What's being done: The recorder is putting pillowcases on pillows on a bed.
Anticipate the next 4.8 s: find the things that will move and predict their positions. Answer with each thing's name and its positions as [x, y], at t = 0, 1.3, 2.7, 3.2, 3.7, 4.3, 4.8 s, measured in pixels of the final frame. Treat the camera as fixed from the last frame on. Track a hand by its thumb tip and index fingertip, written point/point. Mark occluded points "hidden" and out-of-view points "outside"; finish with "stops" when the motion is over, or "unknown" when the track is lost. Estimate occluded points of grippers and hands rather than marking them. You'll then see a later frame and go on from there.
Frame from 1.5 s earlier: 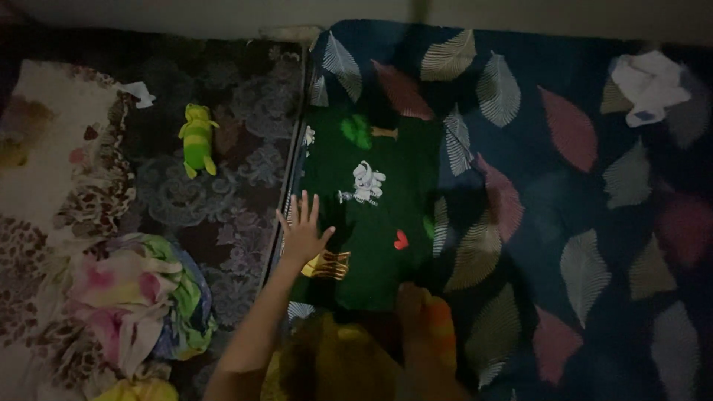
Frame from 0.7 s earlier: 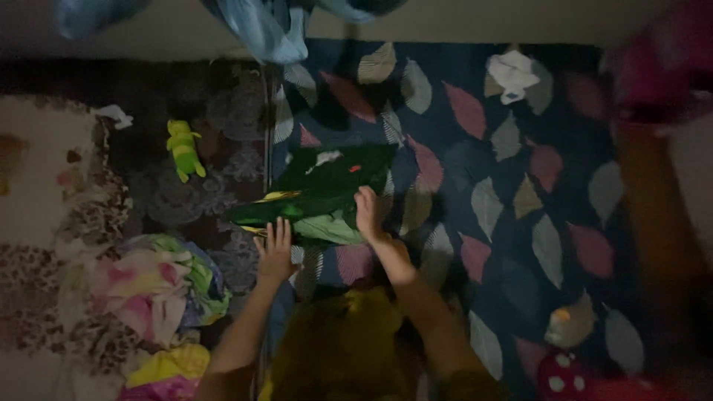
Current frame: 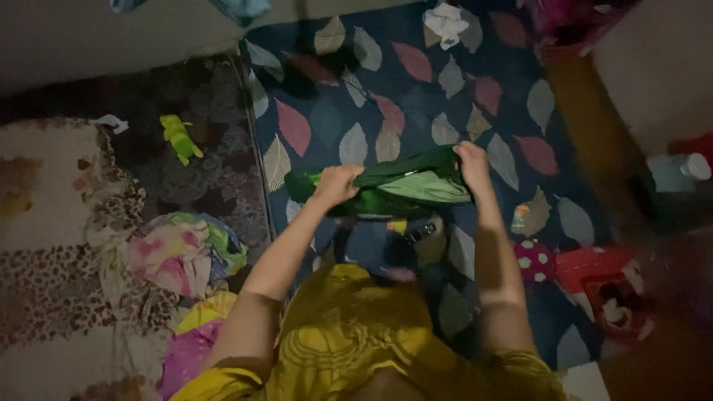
dark green printed pillowcase: [377, 180] [420, 253] [455, 287] [462, 300] [474, 329] [484, 334] [480, 328]
light green pillow: [421, 187] [429, 225] [452, 265] [465, 281] [478, 308] [478, 300] [462, 300]
left hand: [354, 187]/[361, 175] [340, 199]/[330, 190] [394, 268]/[377, 267] [401, 274]/[390, 270] [392, 290]/[397, 296] [395, 288]/[391, 287] [435, 285]/[438, 273]
right hand: [456, 148]/[454, 157] [454, 238]/[461, 229] [482, 266]/[480, 256] [468, 284]/[462, 268] [470, 291]/[475, 295] [486, 275]/[483, 272] [469, 280]/[466, 277]

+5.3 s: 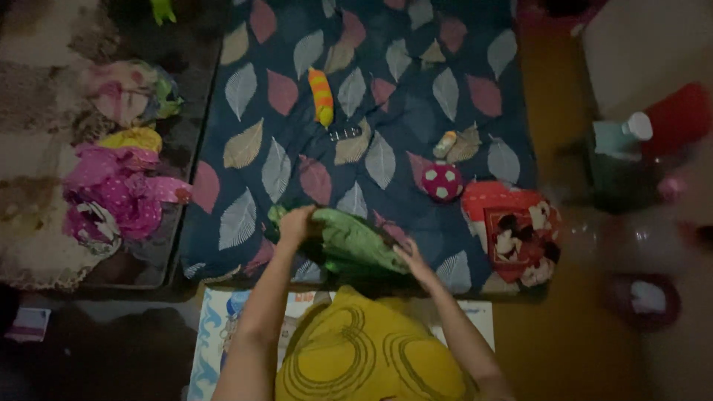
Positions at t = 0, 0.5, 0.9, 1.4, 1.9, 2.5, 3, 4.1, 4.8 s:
dark green printed pillowcase: [351, 267] [341, 259] [351, 255] [368, 212] [363, 240] [362, 247] [362, 262] [358, 270] [316, 210]
light green pillow: [348, 239] [334, 228] [323, 227] [319, 193] [314, 203] [338, 212] [348, 229] [406, 254] [407, 215]
left hand: [316, 220]/[314, 208] [333, 233]/[332, 204] [350, 226]/[344, 215] [356, 196]/[348, 184] [362, 181]/[341, 185] [370, 212]/[361, 202] [381, 228]/[375, 217] [329, 226]/[332, 209] [294, 194]/[295, 178]
right hand: [394, 248]/[405, 239] [386, 241]/[397, 233] [391, 226]/[399, 220] [460, 168]/[454, 163] [433, 183]/[446, 161] [454, 190]/[455, 181] [393, 242]/[391, 214] [369, 246]/[382, 221] [444, 193]/[427, 184]

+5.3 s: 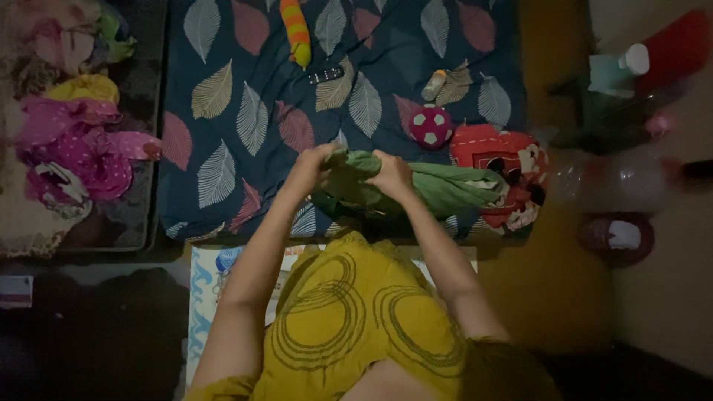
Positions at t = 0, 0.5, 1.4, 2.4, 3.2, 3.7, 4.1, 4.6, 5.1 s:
dark green printed pillowcase: [351, 208] [347, 227] [362, 216] [377, 213] [365, 239] [344, 230] [325, 195] [288, 141] [315, 199]
light green pillow: [407, 184] [357, 200] [311, 184] [317, 183] [369, 202] [391, 195] [418, 177] [412, 161] [427, 169]
left hand: [331, 172]/[342, 147] [289, 175]/[290, 156] [338, 194]/[337, 183] [370, 175]/[376, 157] [320, 185]/[328, 178] [316, 185]/[321, 176] [325, 140]/[330, 135] [274, 128]/[276, 117] [356, 174]/[335, 106]
right hand: [365, 181]/[375, 151] [425, 217]/[430, 194] [411, 176]/[405, 177] [404, 156]/[408, 150] [437, 173]/[444, 176] [351, 213]/[353, 164] [388, 180]/[397, 148] [439, 145]/[432, 137] [386, 159]/[400, 135]

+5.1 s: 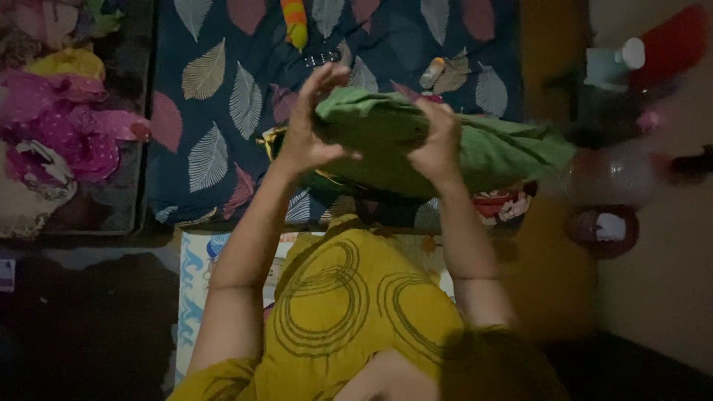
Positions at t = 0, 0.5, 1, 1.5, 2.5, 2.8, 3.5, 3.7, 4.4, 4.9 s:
dark green printed pillowcase: [312, 176] [345, 206] [331, 211] [353, 200] [384, 181] [374, 200] [367, 215] [362, 220] [333, 198] [301, 95]
light green pillow: [429, 147] [395, 179] [341, 177] [291, 171] [299, 157] [289, 159] [368, 183] [367, 182] [408, 166] [437, 140]
left hand: [357, 150]/[337, 75] [325, 172]/[337, 153] [272, 156]/[267, 136] [337, 184]/[337, 150] [341, 131]/[326, 117] [361, 156]/[367, 140] [323, 175]/[322, 164] [306, 171]/[308, 160] [340, 159]/[335, 117] [294, 120]/[293, 81]
right hand: [387, 135]/[403, 110] [364, 178]/[369, 156] [410, 197]/[419, 164] [361, 174]/[359, 155] [437, 115]/[440, 102] [380, 158]/[377, 140] [436, 170]/[427, 167] [453, 166]/[457, 160] [378, 172]/[384, 141] [546, 157]/[530, 130]

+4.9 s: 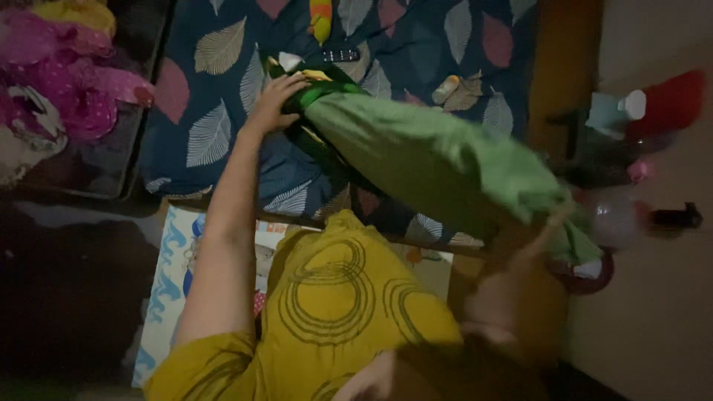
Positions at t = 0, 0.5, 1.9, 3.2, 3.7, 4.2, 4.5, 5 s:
dark green printed pillowcase: [312, 100] [316, 109] [274, 135] [266, 167] [154, 336] [266, 370] [322, 379] [322, 379]
light green pillow: [440, 167] [494, 197] [348, 175] [353, 195] [287, 205] [194, 289] [262, 305] [262, 305]
left hand: [300, 123]/[307, 85] [309, 105]/[309, 80] [264, 106]/[265, 92] [239, 176]/[233, 158] [164, 317]/[149, 328] [233, 392]/outside outside [230, 268]/[195, 266]
right hand: [540, 199]/[526, 172] [541, 214]/[538, 195] [365, 187]/[380, 159] [374, 195]/[375, 173] [305, 215]/[298, 185] [231, 269]/[219, 258] [260, 273]/[254, 263] [377, 210]/[389, 187]

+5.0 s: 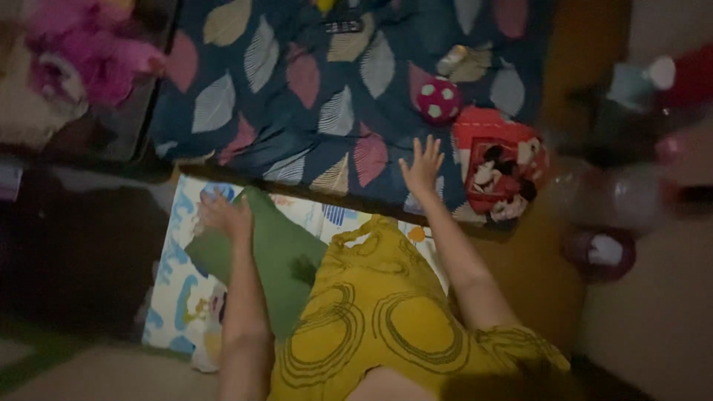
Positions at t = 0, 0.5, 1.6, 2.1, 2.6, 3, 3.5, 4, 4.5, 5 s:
red Mickey Mouse cloth: [501, 164] [501, 164] [501, 164] [501, 164] [501, 164] [501, 164] [501, 164] [499, 183] [476, 186] [357, 268]
left hand: [244, 196]/[211, 187] [383, 134]/[364, 108] [566, 131]/[562, 97] [574, 151]/[551, 127] [528, 154]/[501, 140] [526, 144]/[494, 132] [540, 159]/[506, 142] [526, 180]/[503, 164] [464, 186]/[451, 182] [425, 218]/[392, 233]
right hand: [400, 160]/[416, 137] [518, 198]/[542, 190] [693, 219]/outside [679, 183]/[697, 166] [638, 131]/[661, 100] [573, 107]/[583, 71] [555, 98]/[556, 66] [546, 98]/[550, 65] [548, 92]/[550, 65] [538, 99]/[539, 70]

